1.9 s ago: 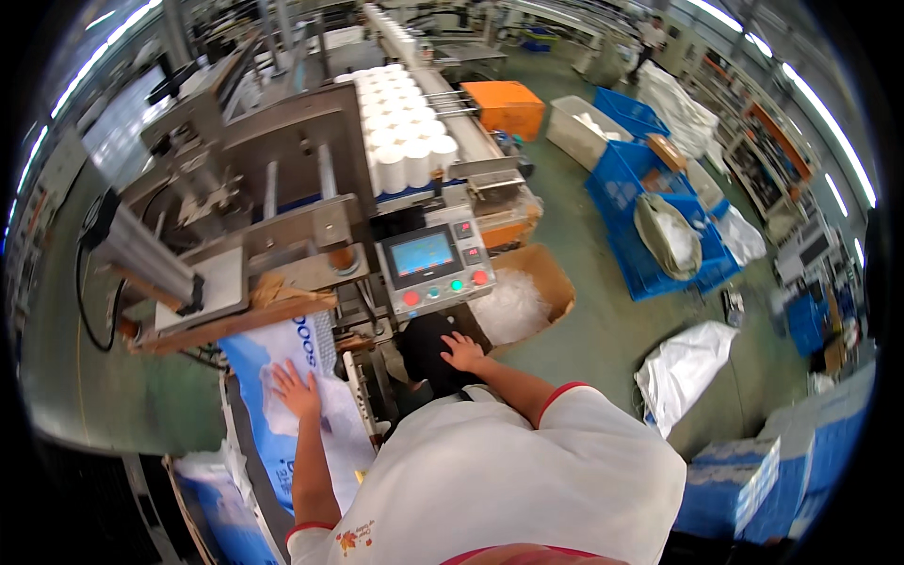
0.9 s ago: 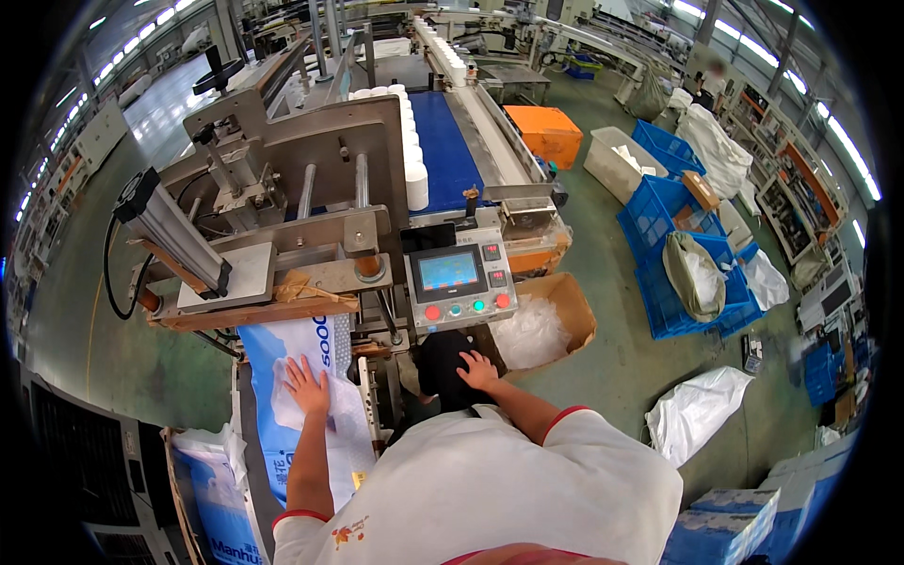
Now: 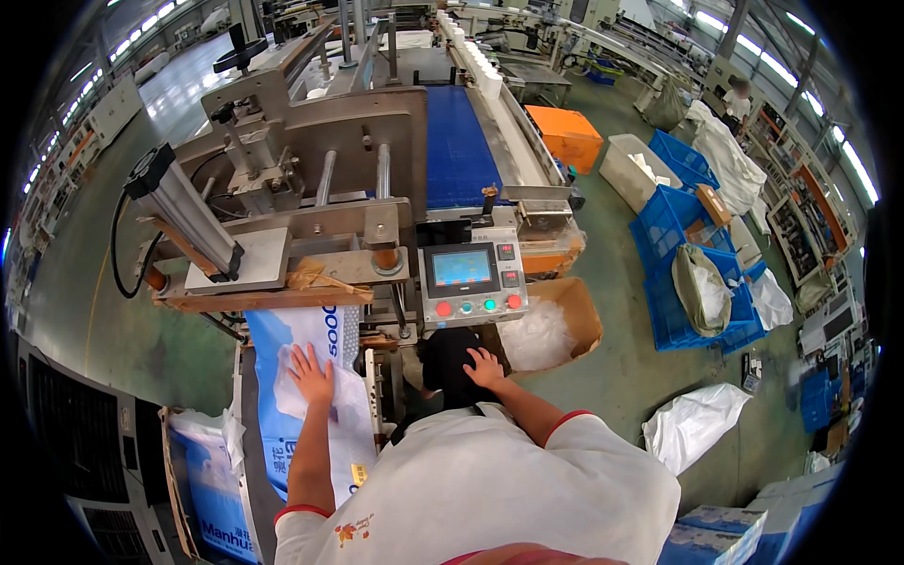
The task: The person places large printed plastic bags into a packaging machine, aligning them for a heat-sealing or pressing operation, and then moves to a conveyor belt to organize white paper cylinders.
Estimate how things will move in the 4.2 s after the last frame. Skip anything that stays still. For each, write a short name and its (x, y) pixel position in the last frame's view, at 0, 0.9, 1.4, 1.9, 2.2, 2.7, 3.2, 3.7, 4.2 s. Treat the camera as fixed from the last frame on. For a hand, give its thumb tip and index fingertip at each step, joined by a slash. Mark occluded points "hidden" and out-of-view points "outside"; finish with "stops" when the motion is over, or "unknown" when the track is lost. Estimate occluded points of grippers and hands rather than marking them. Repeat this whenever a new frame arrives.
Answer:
blue and white printed plastic bag: hidden (312, 406) (315, 403) (316, 405) (316, 406) (311, 406) (299, 416) (294, 416) (289, 422)

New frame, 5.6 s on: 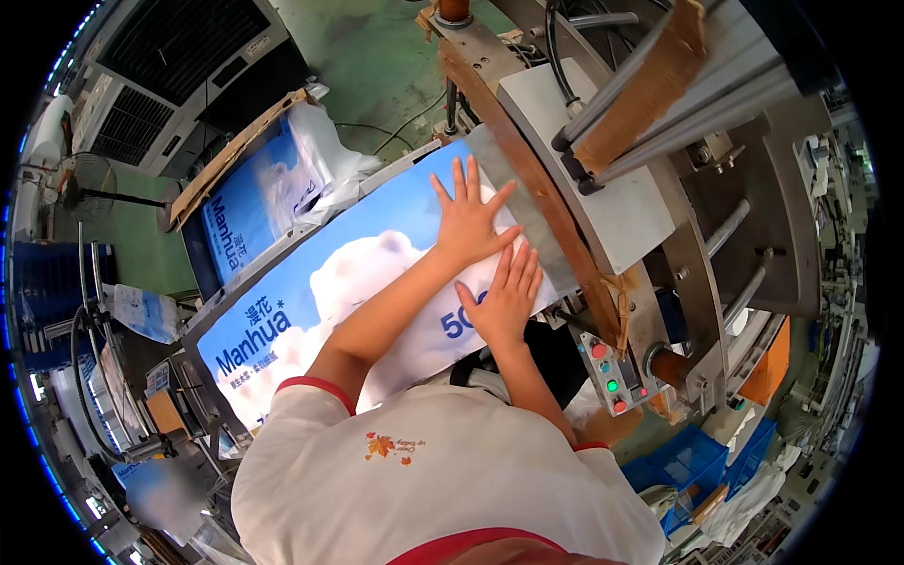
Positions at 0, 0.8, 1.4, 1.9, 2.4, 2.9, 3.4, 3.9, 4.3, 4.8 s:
blue and white printed plastic bag: (370, 294) (343, 313) (340, 309) (348, 301) (372, 282) (380, 276) stops
blue and white printed plastic bag: (266, 191) (266, 191) (266, 191) (266, 191) (266, 191) (266, 191) (265, 199) (405, 333) (420, 315) (414, 306)
left hand: (513, 232)/(507, 187) (479, 220)/(467, 177) (441, 252)/(425, 215) (440, 256)/(427, 218) (485, 230)/(471, 191) (358, 140)/(337, 115) (315, 163)/(311, 168) (470, 406)/(491, 379) (432, 286)/(439, 251) unknown
right hand: (462, 285)/(513, 247) (524, 281)/(512, 270) (467, 309)/(467, 329) (465, 312)/(458, 327) (514, 284)/(503, 303) (542, 328)/(519, 333) (498, 333)/(490, 345) (551, 379)/(538, 353) (535, 399)/(527, 386) (527, 374)/(531, 373)

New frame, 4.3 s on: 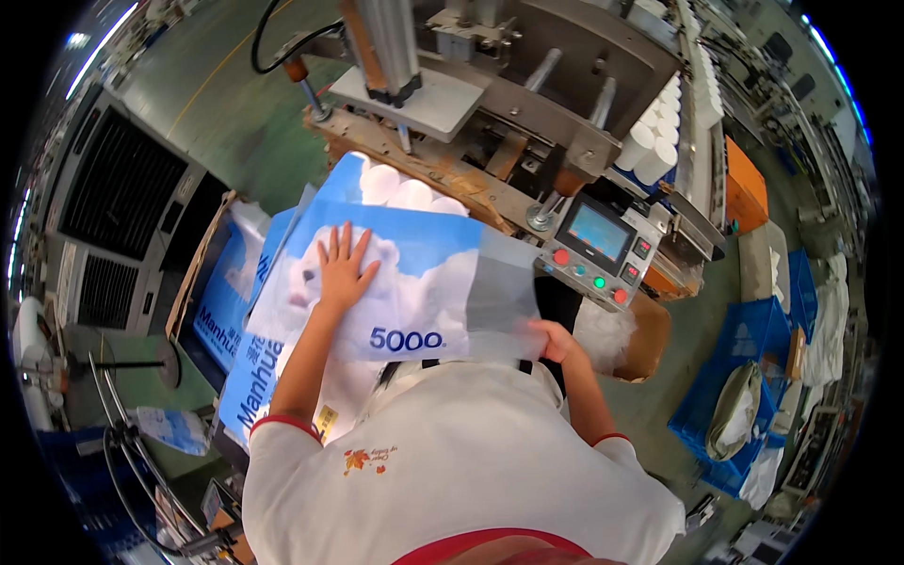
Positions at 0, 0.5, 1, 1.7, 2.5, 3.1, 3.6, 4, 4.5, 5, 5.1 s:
blue and white printed plastic bag: (374, 285) (378, 297) (385, 259) (349, 321) (349, 320) (357, 310) (340, 310) (353, 288) (378, 269) (393, 253) (389, 247)
clear plastic offcut strip: hidden hidden hidden (421, 194) (638, 331) (618, 343) hidden hidden hidden hidden hidden
right hand: (529, 327)/(518, 323) (514, 315)/(519, 315) (519, 303)/(525, 305) (458, 262)/(467, 246) (677, 335)/(675, 337) (462, 254)/(473, 243) (443, 253)/(428, 239) (457, 247)/(461, 256) (516, 212)/(512, 204) (532, 199)/(531, 192) (528, 192)/(527, 186)

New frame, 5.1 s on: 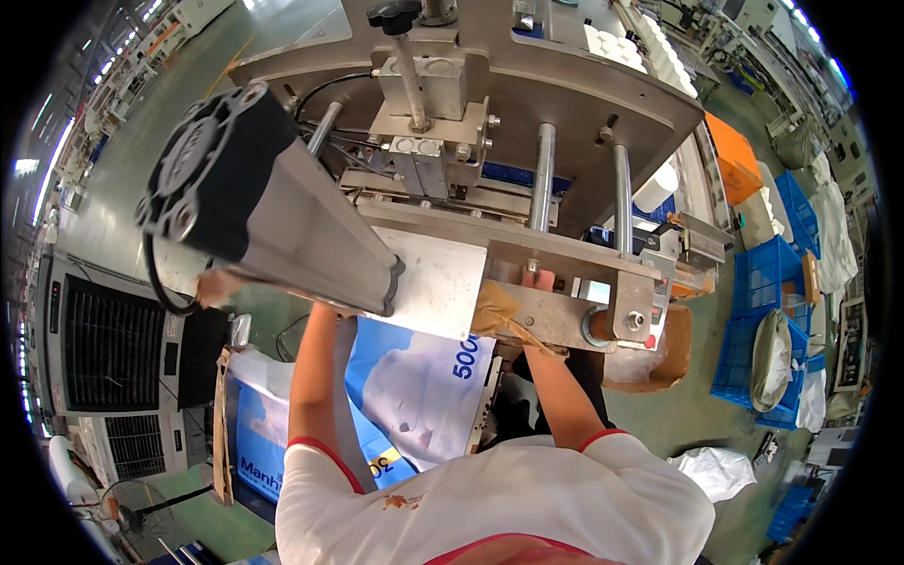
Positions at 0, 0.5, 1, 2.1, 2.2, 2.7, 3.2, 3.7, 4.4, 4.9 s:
blue and white printed plastic bag: (412, 384) (420, 373) (419, 365) (415, 370) (417, 369) (418, 367) hidden hidden hidden hidden
left hand: (365, 263)/(355, 252) (382, 245)/(370, 237) (379, 245)/(369, 238) (438, 346)/(416, 325) stops
right hand: (534, 274)/(530, 264) (527, 250)/(505, 242) (523, 255)/(527, 240) (581, 374)/(586, 365) stops

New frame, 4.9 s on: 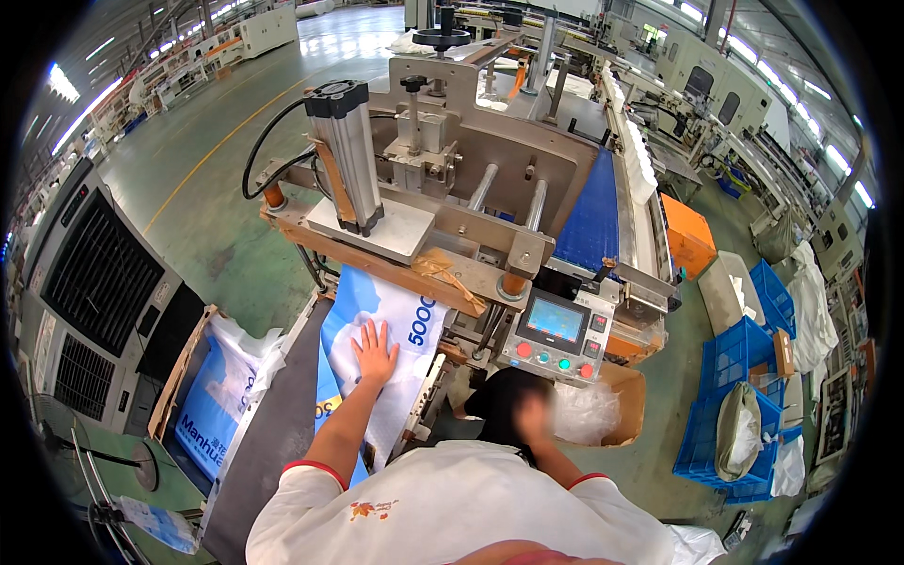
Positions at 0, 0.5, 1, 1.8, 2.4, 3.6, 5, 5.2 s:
blue and white printed plastic bag: hidden hidden (375, 364) (376, 362) (357, 370) (339, 387) (318, 422) (313, 432)
right hand: (521, 403)/(525, 393) (521, 406)/(525, 396) (521, 407)/(525, 396) (523, 406)/(527, 395) (511, 400)/(518, 388) (391, 359)/(406, 322) (380, 361)/(385, 317) (382, 362)/(378, 327)

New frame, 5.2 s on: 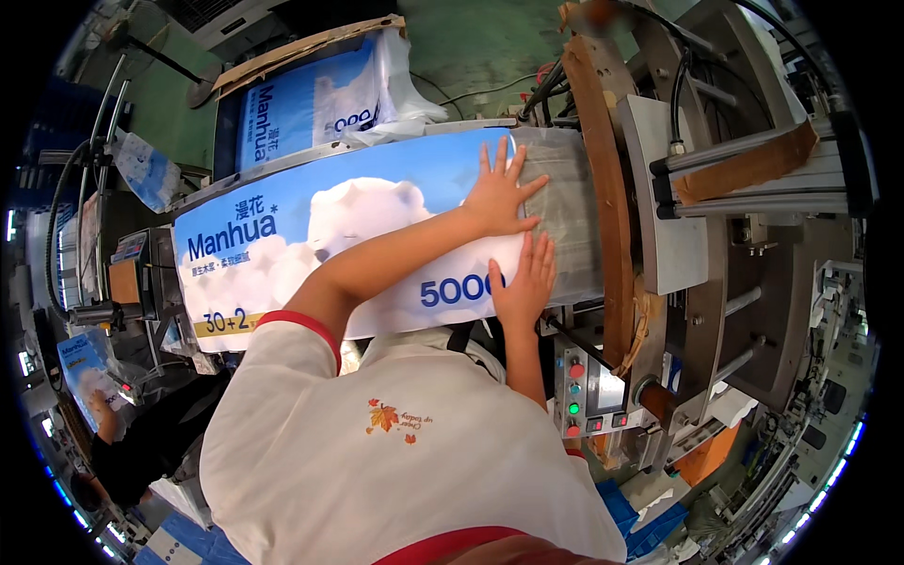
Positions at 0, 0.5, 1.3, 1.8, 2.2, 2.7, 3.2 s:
blue and white printed plastic bag: (367, 240) (358, 244) (363, 242) (390, 234) (413, 232) stops
left hand: (540, 219)/(549, 175) (538, 212)/(548, 167) (480, 222)/(485, 182) (494, 219)/(502, 181) (524, 216)/(530, 177) (494, 198)/(510, 163) (494, 203)/(514, 172)
right hand: (498, 260)/(534, 233) (506, 260)/(538, 234) (494, 285)/(481, 308) (508, 281)/(488, 292) (538, 280)/(512, 293) (536, 348)/(516, 343) (504, 382)/(498, 379)

